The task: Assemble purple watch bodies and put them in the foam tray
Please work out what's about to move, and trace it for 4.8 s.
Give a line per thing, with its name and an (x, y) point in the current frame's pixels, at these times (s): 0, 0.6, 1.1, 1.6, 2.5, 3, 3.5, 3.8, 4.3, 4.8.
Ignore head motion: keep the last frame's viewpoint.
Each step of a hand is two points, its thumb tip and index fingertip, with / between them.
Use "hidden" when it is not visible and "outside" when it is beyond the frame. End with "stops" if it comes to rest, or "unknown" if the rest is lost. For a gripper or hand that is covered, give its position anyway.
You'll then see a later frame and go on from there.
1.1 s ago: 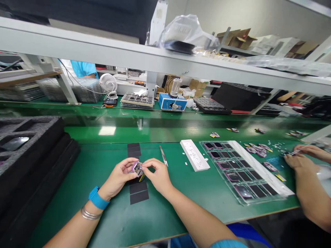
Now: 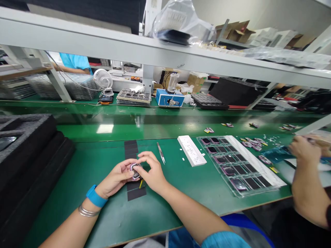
purple watch body with yellow battery: (135, 171) (134, 167) (130, 168) (128, 167) (131, 172) (131, 171) (132, 172) (134, 170) (130, 166) (133, 167)
left hand: (135, 172)/(138, 162) (133, 167)/(136, 158) (134, 165)/(135, 161) (131, 165)/(133, 160) (137, 167)/(137, 164) (136, 168)/(137, 165) (137, 168)/(138, 164) (138, 172)/(137, 163) (132, 167)/(135, 160) (137, 169)/(139, 161)
right hand: (136, 167)/(136, 163) (140, 163)/(139, 156) (139, 164)/(136, 160) (137, 171)/(137, 173) (133, 172)/(137, 168) (133, 172)/(136, 171) (136, 165)/(136, 159) (137, 162)/(136, 162) (133, 168)/(129, 169) (133, 174)/(132, 159)

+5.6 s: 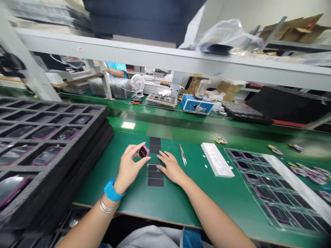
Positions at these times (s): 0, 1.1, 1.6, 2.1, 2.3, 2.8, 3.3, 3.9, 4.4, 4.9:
purple watch body with yellow battery: (221, 141) (221, 141) (214, 140) (200, 133) (191, 129) (162, 158) (161, 155) stops
right hand: (157, 166)/(156, 156) (194, 133)/(193, 130) (215, 137)/(219, 138) unknown

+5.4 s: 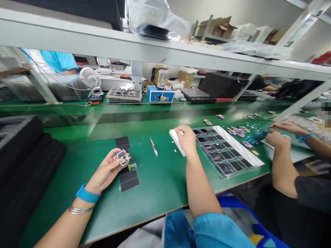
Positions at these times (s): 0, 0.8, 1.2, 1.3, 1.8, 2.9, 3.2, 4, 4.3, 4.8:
purple watch body with yellow battery: (123, 158) (124, 157) (117, 155) (118, 155) (127, 166) (117, 163) (117, 164) (121, 166) (122, 165) (126, 165)
left hand: (121, 158)/(121, 151) (124, 159)/(121, 152) (116, 155)/(114, 149) (116, 155)/(115, 149) (130, 165)/(133, 158) (121, 159)/(122, 159) (121, 159)/(122, 159) (128, 162)/(129, 160) (126, 161)/(128, 157) (130, 165)/(131, 157)
right hand: (173, 131)/(171, 132) (129, 159)/(126, 161) (126, 165)/(126, 161) (129, 163)/(129, 157) (130, 157)/(127, 152) (127, 166)/(127, 168) (127, 165)/(127, 166) (124, 167)/(128, 163) (125, 166)/(126, 158) (128, 156)/(128, 156)

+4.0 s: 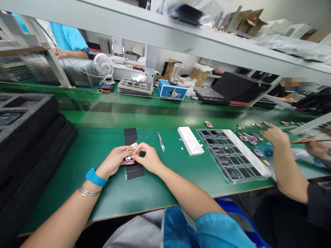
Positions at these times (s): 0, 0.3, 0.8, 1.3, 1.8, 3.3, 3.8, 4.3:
left hand: (137, 152)/(137, 151) (135, 151)/(136, 148) (138, 155)/(139, 148) (133, 150)/(136, 143) (139, 155)/(140, 148) unknown
right hand: (132, 156)/(136, 153) (133, 155)/(135, 148) (137, 146)/(136, 146) (133, 154)/(130, 156) (132, 159)/(131, 146) (139, 147)/(139, 141) (143, 142)/(141, 137) (211, 106)/(208, 102)

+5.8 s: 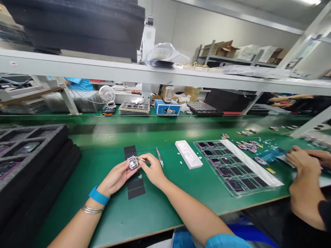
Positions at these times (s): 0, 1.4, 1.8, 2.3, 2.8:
left hand: (131, 161)/(136, 158) (134, 171)/(133, 158) (133, 168)/(132, 157) (133, 166)/(133, 158) (135, 170)/(134, 160)
right hand: (140, 161)/(137, 159) (134, 170)/(134, 169) (137, 166)/(137, 166) (184, 141)/(181, 142) (140, 165)/(138, 166)

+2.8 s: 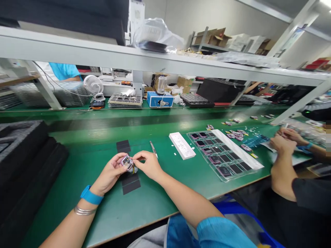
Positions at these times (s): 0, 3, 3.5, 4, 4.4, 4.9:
purple watch body with yellow battery: (127, 163) hidden hidden (129, 171) (127, 170) (127, 169)

